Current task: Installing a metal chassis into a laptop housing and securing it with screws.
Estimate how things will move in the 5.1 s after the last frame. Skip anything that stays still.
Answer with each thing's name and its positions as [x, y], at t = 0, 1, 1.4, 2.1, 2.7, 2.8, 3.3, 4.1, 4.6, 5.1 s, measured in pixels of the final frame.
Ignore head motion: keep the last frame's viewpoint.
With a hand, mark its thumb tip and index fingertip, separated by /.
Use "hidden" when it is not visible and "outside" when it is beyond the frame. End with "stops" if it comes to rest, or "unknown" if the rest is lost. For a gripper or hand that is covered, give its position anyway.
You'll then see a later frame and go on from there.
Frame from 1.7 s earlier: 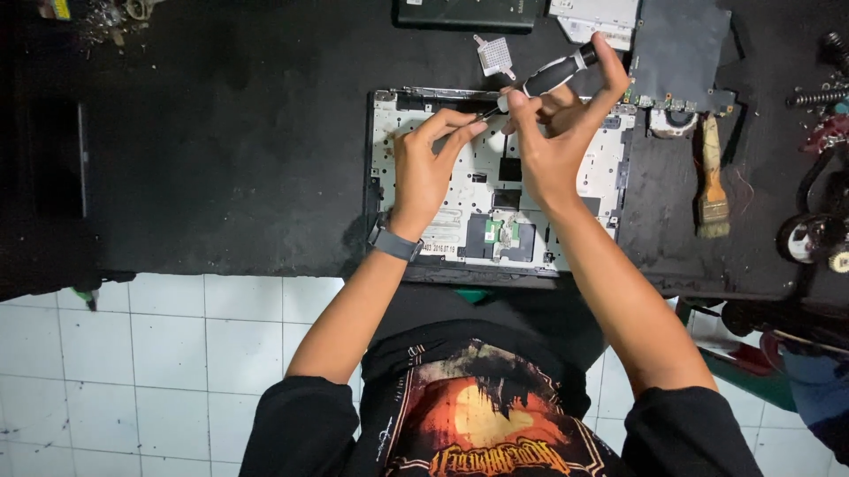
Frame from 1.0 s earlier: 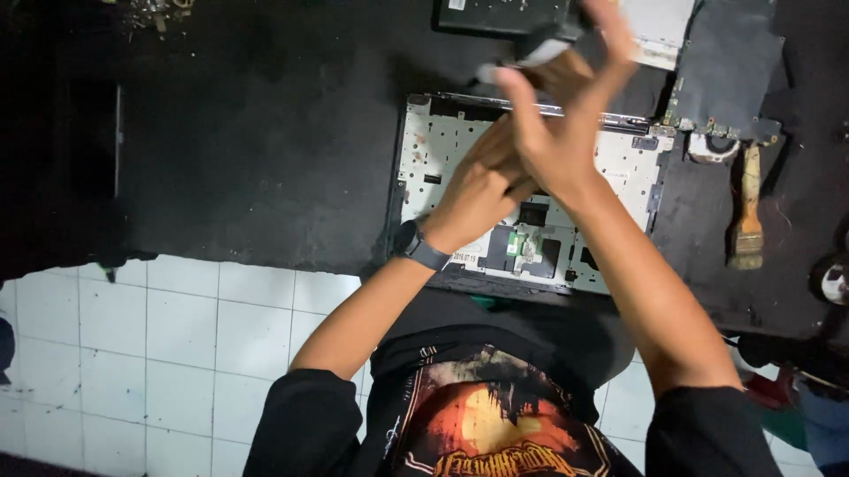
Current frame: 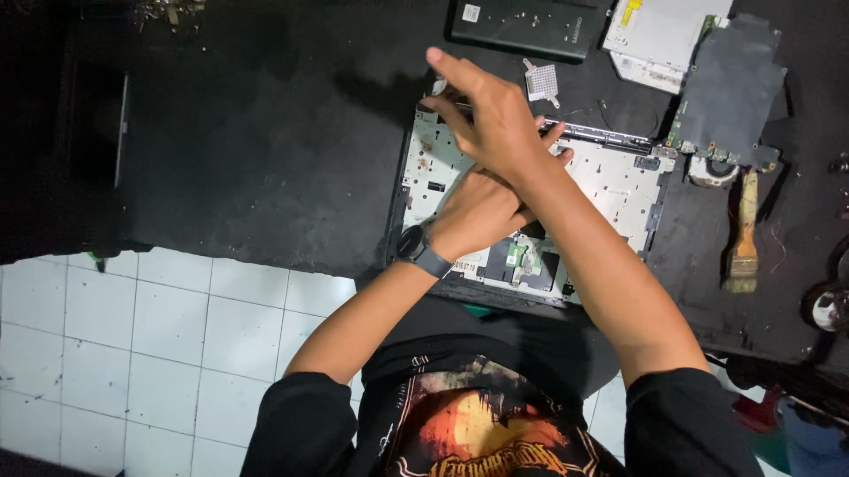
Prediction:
black and silver screwdriver: [439, 83] [431, 92] [431, 85] [429, 86] [432, 85] [432, 82] [424, 90] [428, 91] [655, 15] [820, 192]
left hand: [544, 202]/[572, 151] [545, 200]/[575, 149] [546, 199]/[576, 151] [544, 199]/[575, 152] [546, 197]/[576, 151] [545, 196]/[576, 151] [545, 198]/[575, 151] [550, 199]/[576, 152] [564, 209]/[570, 158] [570, 210]/[590, 162]
right hand: [433, 100]/[436, 50] [428, 104]/[425, 55] [427, 103]/[429, 51] [423, 106]/[425, 49] [425, 106]/[422, 50] [421, 105]/[424, 46] [428, 102]/[422, 54] [429, 101]/[420, 57] [607, 8]/[758, 17] [789, 166]/outside

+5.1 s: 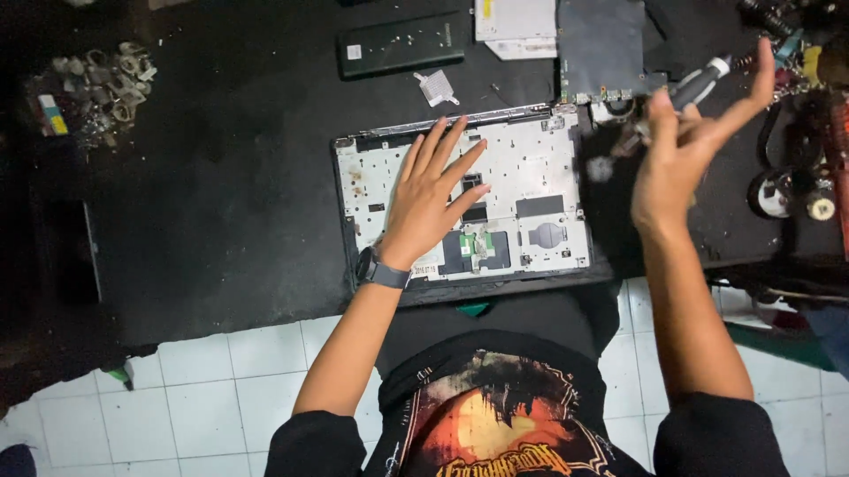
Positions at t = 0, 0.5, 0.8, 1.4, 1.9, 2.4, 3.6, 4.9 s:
black and silver screwdriver: [679, 97] [541, 236] [448, 245] [394, 238] [389, 237] [370, 248] [321, 325] [393, 178]
wooden-handled paintbrush: [663, 154] [663, 154] [663, 154] [598, 158] [603, 130] [463, 199] [333, 255] [482, 129]
left hand: [488, 187]/[487, 140] [486, 207]/[499, 191] [441, 229]/[465, 229] [380, 222]/[399, 219] [372, 221]/[391, 218] [349, 232]/[376, 231] [307, 302]/[334, 302] [367, 184]/[408, 141]
right hand: [649, 84]/[768, 54] [536, 260]/[554, 202] [576, 210]/[598, 185] [600, 170]/[613, 167] [553, 162]/[565, 161] [482, 208]/[485, 208] [334, 242]/[330, 245] [487, 141]/[491, 130]

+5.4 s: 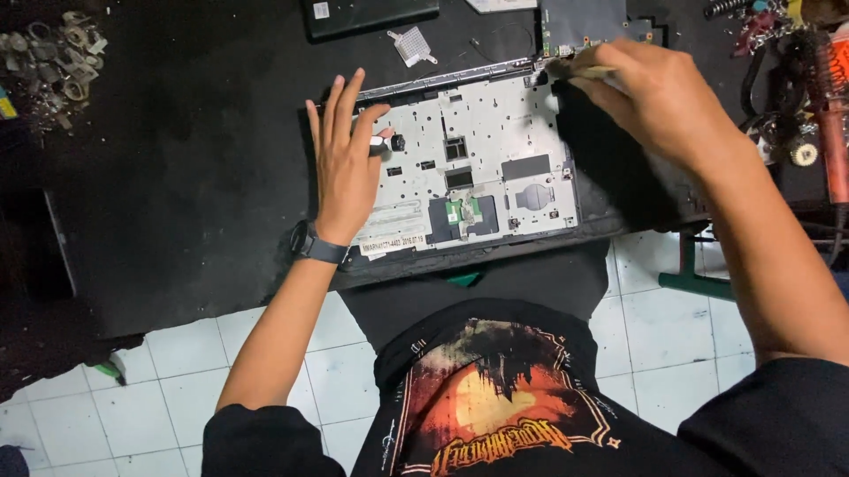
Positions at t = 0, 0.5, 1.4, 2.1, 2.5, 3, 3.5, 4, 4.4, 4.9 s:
wooden-handled paintbrush: [577, 70] [424, 130] [601, 247] [504, 224] [490, 220] [437, 230] [439, 188] [377, 207] [368, 299] [399, 293]
left hand: [364, 152]/[390, 114] [367, 152]/[390, 117] [358, 150]/[394, 112] [361, 147]/[390, 113] [364, 148]/[389, 115] [356, 149]/[388, 114] [353, 150]/[385, 114] [344, 151]/[380, 107] [347, 145]/[384, 113] [349, 144]/[391, 114]
right hand: [583, 87]/[580, 70] [454, 127]/[424, 129] [623, 250]/[600, 240] [529, 215]/[508, 224] [516, 225]/[491, 228] [465, 207]/[445, 225] [463, 166]/[448, 176] [400, 216]/[382, 224] [373, 274]/[366, 277] [416, 284]/[393, 287]

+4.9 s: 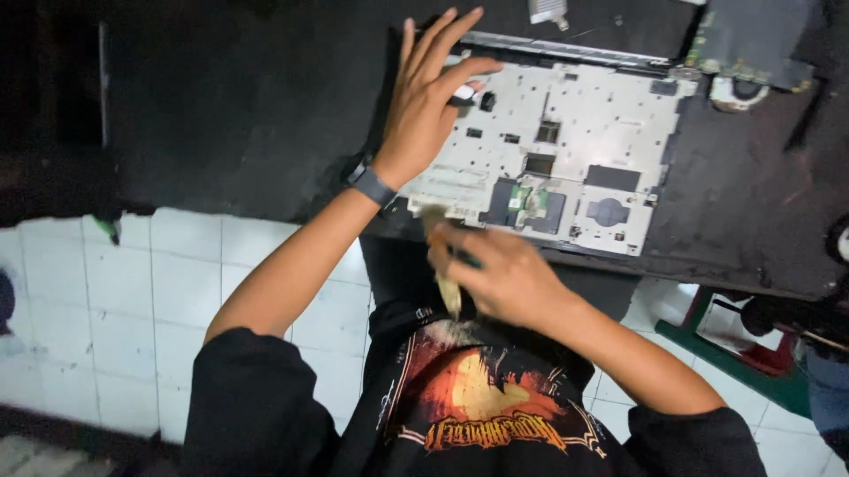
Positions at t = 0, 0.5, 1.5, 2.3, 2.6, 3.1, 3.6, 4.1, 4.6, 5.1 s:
black and silver screwdriver: [464, 97] [467, 96] [469, 92] [468, 95] [459, 85] [494, 126] [515, 160] [525, 156] [524, 149] [590, 180]
wooden-handled paintbrush: [443, 262] [822, 149] hidden [800, 162] stops
green motherboard with dark backing sheet: [752, 40] [752, 40] [759, 9] [783, 23] [730, 33] [614, 123] [617, 121] [623, 116] [625, 115] [627, 107]
left hand: [439, 86]/[501, 70] [449, 92]/[504, 73] [443, 93]/[503, 72] [440, 97]/[501, 75] [434, 91]/[495, 66] [502, 117]/[534, 101] [512, 167]/[538, 104] [520, 165]/[547, 94] [514, 154]/[559, 88] [565, 161]/[649, 121]
right hand: [465, 260]/[442, 255] [813, 164]/[812, 183] [748, 37]/[835, 37] outside [744, 78]/[750, 76] [619, 173]/[625, 162] [669, 142]/[698, 127] [691, 131]/[730, 122] [695, 127]/[726, 107] [703, 74]/[702, 77]

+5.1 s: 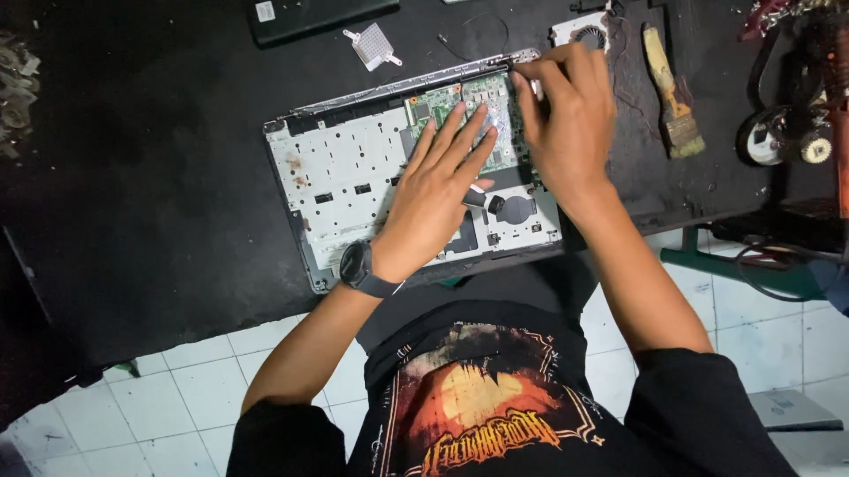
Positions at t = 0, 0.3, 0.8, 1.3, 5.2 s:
black and silver screwdriver: [475, 197] [479, 147] [484, 55] [483, 54] hidden
green motherboard with dark backing sheet: [472, 125] [490, 126] [470, 135] [469, 133] [470, 128]
left hand: [450, 186]/[497, 129] [448, 150]/[502, 105] [474, 56]/[500, 52] [476, 59]/[497, 51] unknown
right hand: [521, 72]/[524, 73] [523, 87]/[523, 67] [532, 113]/[522, 73] [529, 112]/[521, 72] [548, 120]/[522, 66]

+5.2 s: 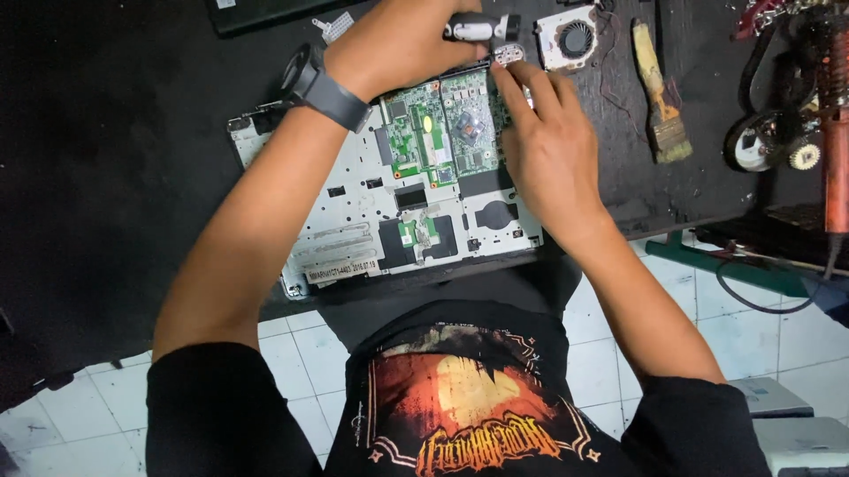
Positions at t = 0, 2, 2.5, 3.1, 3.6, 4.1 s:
black and silver screwdriver: hidden [441, 43] [463, 156] [488, 156] stops
right hand: [527, 122]/[499, 65] [550, 117]/[500, 60] [539, 112]/[494, 56] [494, 71]/[498, 59] stops

